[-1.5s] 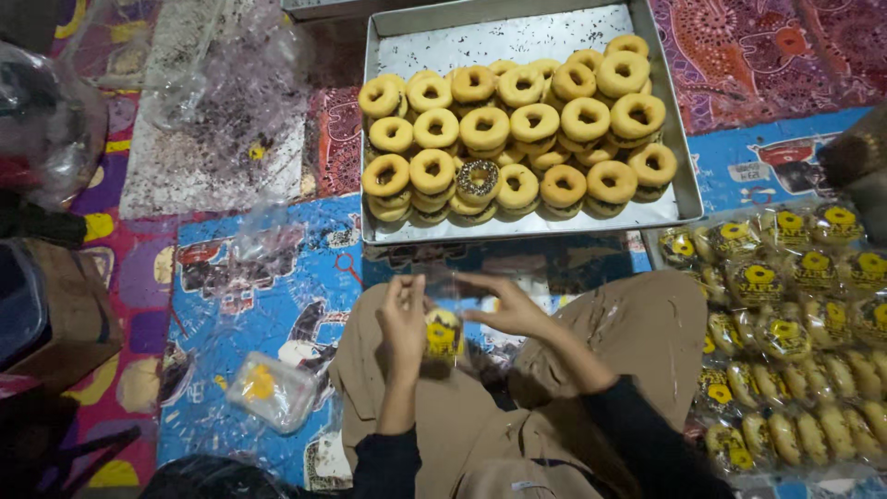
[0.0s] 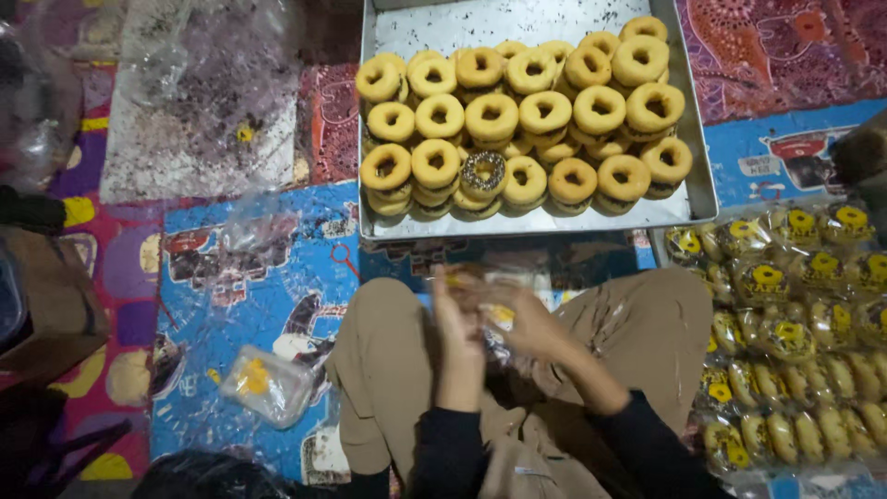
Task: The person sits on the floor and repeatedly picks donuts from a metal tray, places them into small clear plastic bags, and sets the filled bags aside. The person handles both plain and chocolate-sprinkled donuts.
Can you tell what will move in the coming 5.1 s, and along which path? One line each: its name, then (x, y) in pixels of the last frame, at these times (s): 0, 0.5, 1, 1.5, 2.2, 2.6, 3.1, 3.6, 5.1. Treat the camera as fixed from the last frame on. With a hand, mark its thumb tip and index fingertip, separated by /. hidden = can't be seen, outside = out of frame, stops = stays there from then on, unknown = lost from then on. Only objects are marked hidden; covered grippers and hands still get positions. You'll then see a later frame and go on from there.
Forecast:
donut in clear plastic bag with yellow logo: (478, 298) (409, 288) (442, 302) (508, 332) (416, 337) (415, 310) (491, 308) (450, 340) (390, 340)
chocolate-sprinkled donut: (482, 172) (475, 299) (475, 292) (426, 264) stops
left hand: (435, 269)/(453, 266) (387, 289)/(406, 257) (423, 293)/(401, 276) (503, 364)/(487, 359) (390, 290)/(391, 295) (394, 316)/(386, 326) (440, 287)/(446, 277) (437, 316)/(431, 310) (368, 349)/(365, 358)
right hand: (482, 324)/(470, 305) (473, 319)/(510, 252) (473, 330)/(466, 271) (505, 372)/(505, 353) (434, 322)/(434, 292) (480, 314)/(476, 302) (494, 294)/(491, 286) (460, 293)/(459, 295) (412, 330)/(415, 338)

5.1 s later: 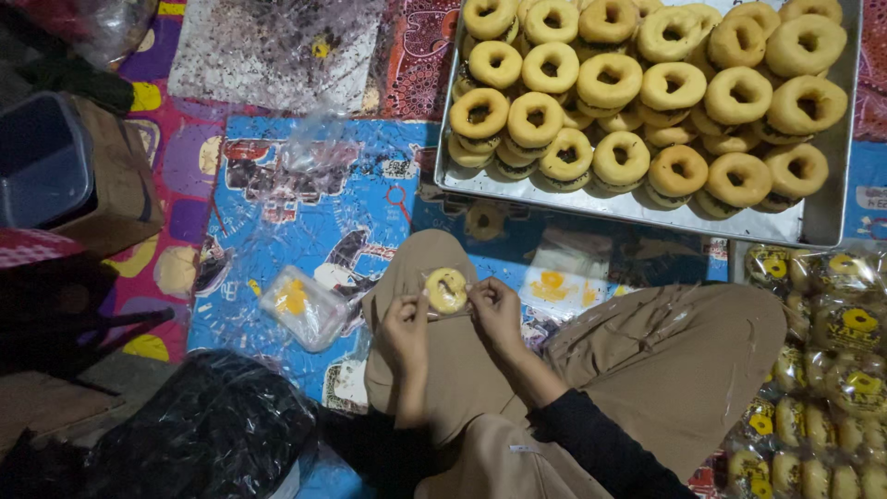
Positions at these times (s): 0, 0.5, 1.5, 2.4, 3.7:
donut in clear plastic bag with yellow logo: (445, 290) (468, 270) (521, 248) (510, 242) (489, 305)
left hand: (424, 294)/(417, 301) (449, 268)/(439, 278) (490, 241)/(506, 222) (486, 251)/(483, 215) (476, 256)/(473, 255)
right hand: (467, 285)/(468, 294) (514, 267)/(513, 260) (531, 296)/(516, 268) (557, 298)/(576, 223) (519, 288)/(517, 266)

